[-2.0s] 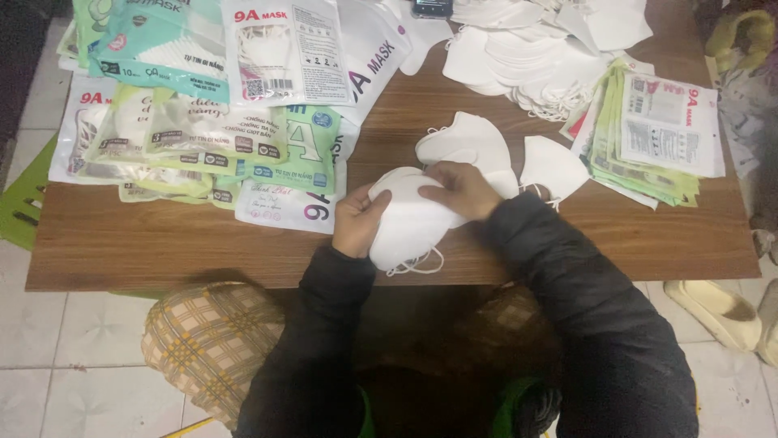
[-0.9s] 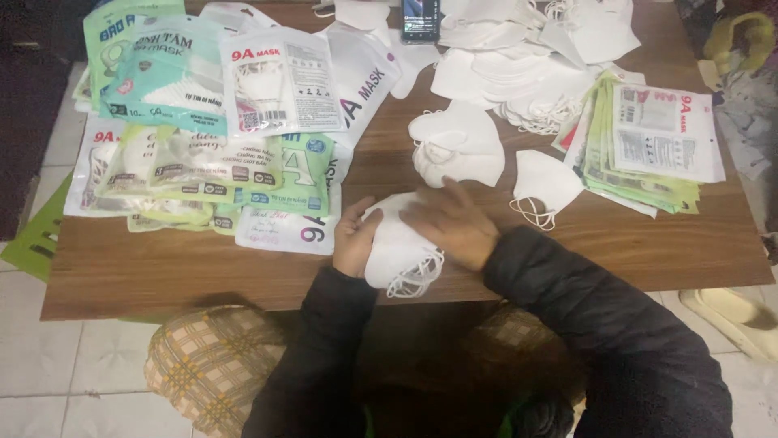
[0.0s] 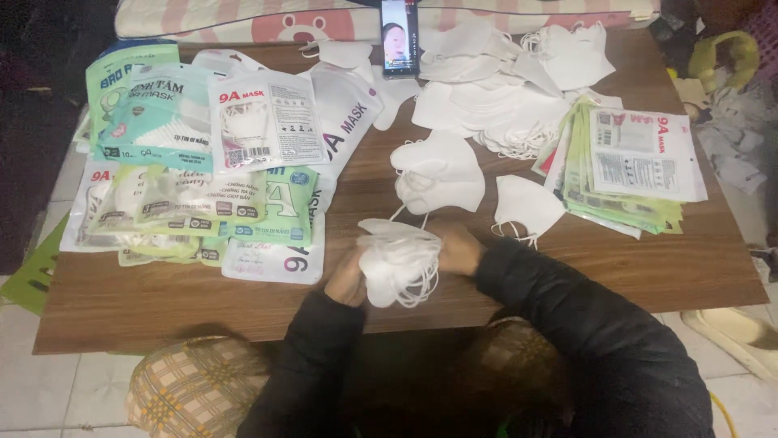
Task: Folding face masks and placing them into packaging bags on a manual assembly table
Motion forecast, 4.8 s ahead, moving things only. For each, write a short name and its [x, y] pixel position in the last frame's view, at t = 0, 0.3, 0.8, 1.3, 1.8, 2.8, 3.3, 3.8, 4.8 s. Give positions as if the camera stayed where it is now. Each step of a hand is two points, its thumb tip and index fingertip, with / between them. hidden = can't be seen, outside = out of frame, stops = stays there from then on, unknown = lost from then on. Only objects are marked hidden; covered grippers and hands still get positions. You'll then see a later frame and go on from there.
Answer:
stack of folded white face masks: [399, 260] [404, 267] [411, 266] [410, 225] [385, 258] [375, 263] [381, 264] stops
left hand: [379, 226]/[400, 229] [377, 225]/[405, 232] [394, 251]/[398, 244] [382, 231]/[342, 207] [357, 218]/[381, 213] [346, 215]/[413, 219] [354, 218]/[380, 236] [359, 216]/[389, 229] [356, 216]/[383, 226]
right hand: [413, 254]/[409, 230] [417, 252]/[414, 234] [428, 210]/[428, 185] [420, 221]/[425, 206] [383, 267]/[384, 245] [400, 257]/[391, 233] [401, 250]/[391, 241] [398, 259]/[393, 243] [395, 256]/[385, 229]

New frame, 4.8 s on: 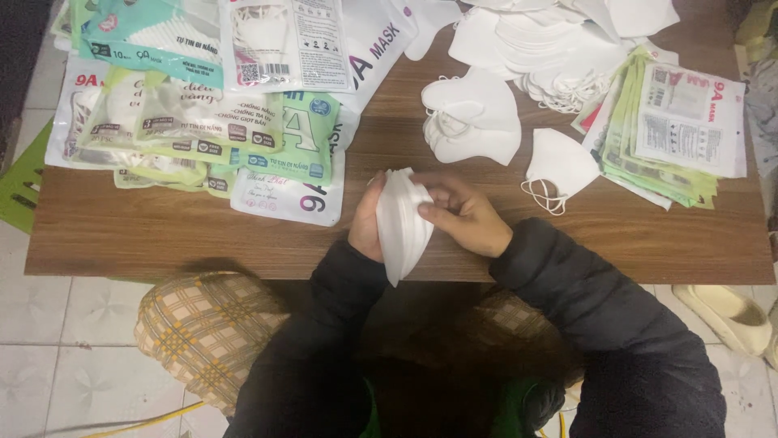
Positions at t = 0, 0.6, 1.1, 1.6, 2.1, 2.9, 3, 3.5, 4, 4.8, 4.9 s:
right hand: [418, 212]/[410, 180] [420, 216]/[414, 203] [423, 209]/[413, 196] [421, 211]/[415, 203] [419, 211]/[410, 191] [419, 212]/[410, 194] [416, 206]/[410, 174] [415, 217]/[408, 195] [417, 218]/[410, 186] [421, 217]/[413, 207] [422, 215]/[413, 208]

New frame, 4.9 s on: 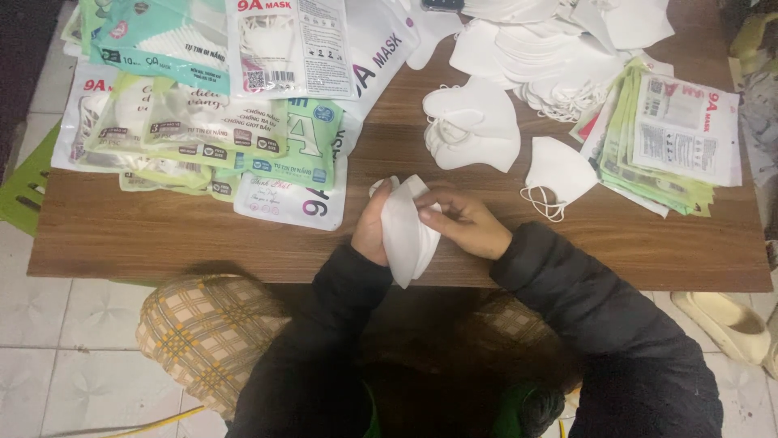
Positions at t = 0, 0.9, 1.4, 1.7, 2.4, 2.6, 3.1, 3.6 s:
stack of folded white face masks: [410, 227] [411, 229] [420, 207] [425, 206] [420, 193] [411, 189] [403, 184] [523, 89]
left hand: [389, 177]/[415, 191] [401, 174]/[421, 180] [440, 228]/[400, 169] [410, 216]/[349, 168] [425, 228]/[413, 204] [406, 221]/[398, 204] [412, 223]/[402, 213] [404, 222]/[400, 208]
right hand: [423, 221]/[414, 214] [426, 206]/[417, 178] [441, 219]/[434, 196] [450, 218]/[444, 192] [440, 212]/[435, 184] [439, 207]/[435, 179] [427, 206]/[429, 174] [531, 125]/[568, 91]

